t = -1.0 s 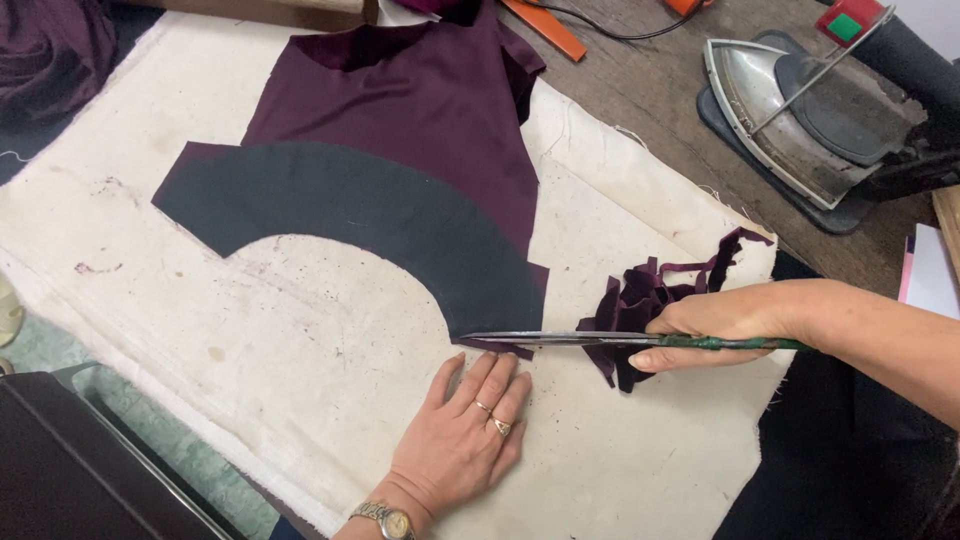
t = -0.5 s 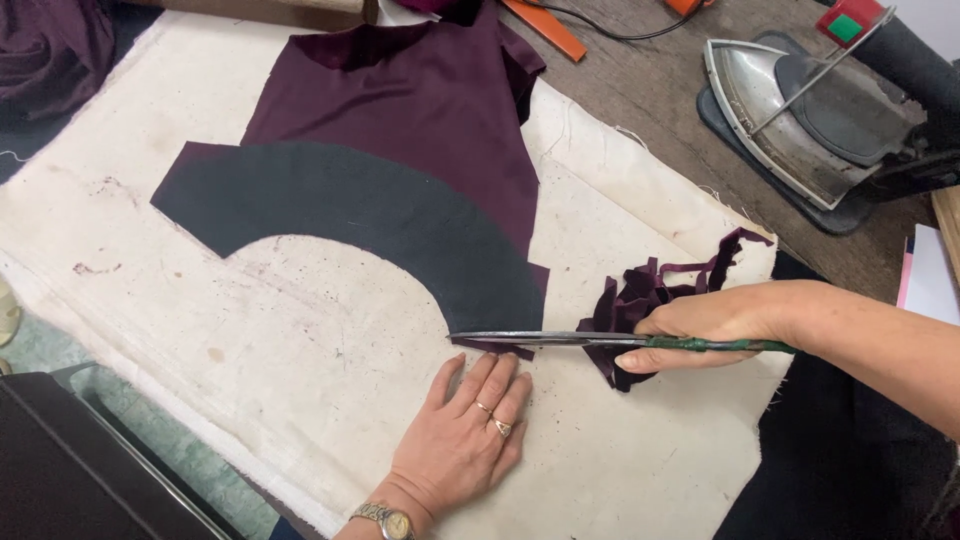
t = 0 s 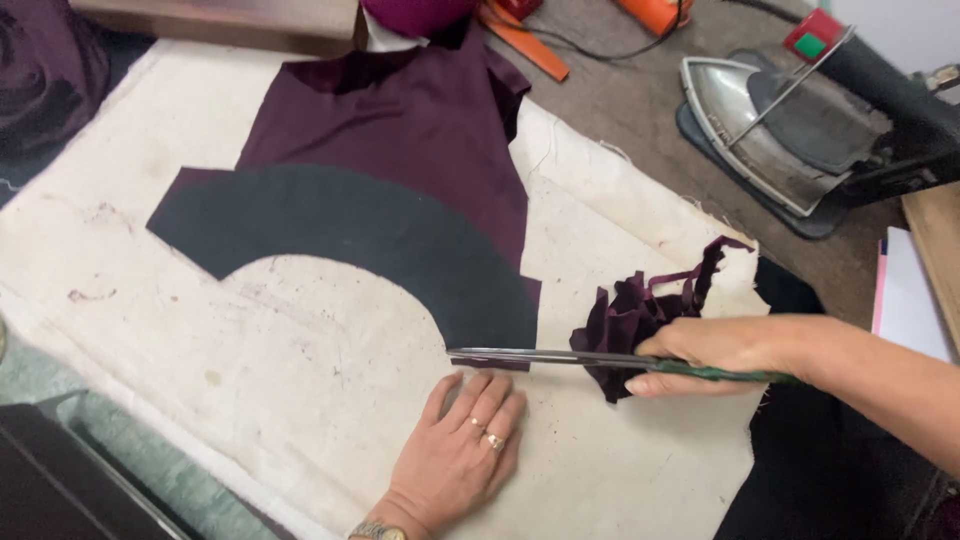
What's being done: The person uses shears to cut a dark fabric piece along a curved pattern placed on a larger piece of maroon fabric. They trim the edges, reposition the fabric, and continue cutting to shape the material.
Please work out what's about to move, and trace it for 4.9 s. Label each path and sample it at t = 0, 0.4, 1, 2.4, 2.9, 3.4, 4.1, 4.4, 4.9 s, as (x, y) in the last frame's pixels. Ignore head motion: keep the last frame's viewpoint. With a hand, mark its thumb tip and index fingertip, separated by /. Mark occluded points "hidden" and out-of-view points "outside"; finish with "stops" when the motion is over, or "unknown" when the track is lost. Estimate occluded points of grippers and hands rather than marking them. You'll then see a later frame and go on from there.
green-handled tailor's shears: (615, 361) (706, 352) (692, 384) (625, 484) (597, 427) (591, 433) (607, 427) (590, 398) (604, 388)
curved dark fabric pattern piece: (357, 219) (357, 219) (357, 219) (343, 211) (345, 205) (345, 206) (345, 205) (343, 205) (334, 201)
thin maroon fabric strip: (490, 364) (510, 364) hidden hidden hidden hidden hidden hidden hidden
left hand: (518, 434)/(519, 392) (498, 367)/(488, 367) (511, 385)/(528, 376) (471, 360)/(488, 330) (472, 359)/(489, 328) (472, 358)/(488, 329) (475, 358)/(489, 326) (474, 358)/(490, 327) (444, 353)/(466, 316)
right hand: (631, 388)/(683, 379) (713, 388)/(750, 401) (686, 414)/(717, 434) (604, 484)/outside (581, 428)/(598, 480) (568, 435)/(579, 481) (586, 428)/(595, 480) (566, 395)/(579, 444) (583, 392)/(616, 436)

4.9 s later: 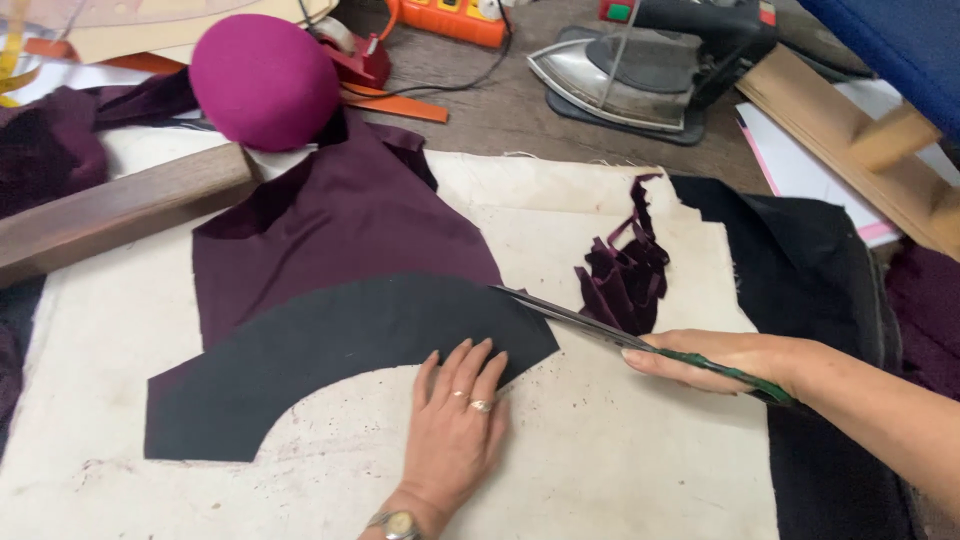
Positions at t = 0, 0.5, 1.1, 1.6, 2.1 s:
green-handled tailor's shears: (638, 345) (608, 321) (601, 297) (609, 298) (668, 268)
left hand: (502, 397)/(502, 356) (402, 379)/(385, 339) (406, 377)/(386, 336) (513, 380)/(498, 341) (534, 325)/(513, 305)
right hand: (626, 358)/(669, 376) (596, 337)/(640, 342) (590, 315)/(632, 321) (602, 313)/(640, 332) (666, 286)/(695, 308)

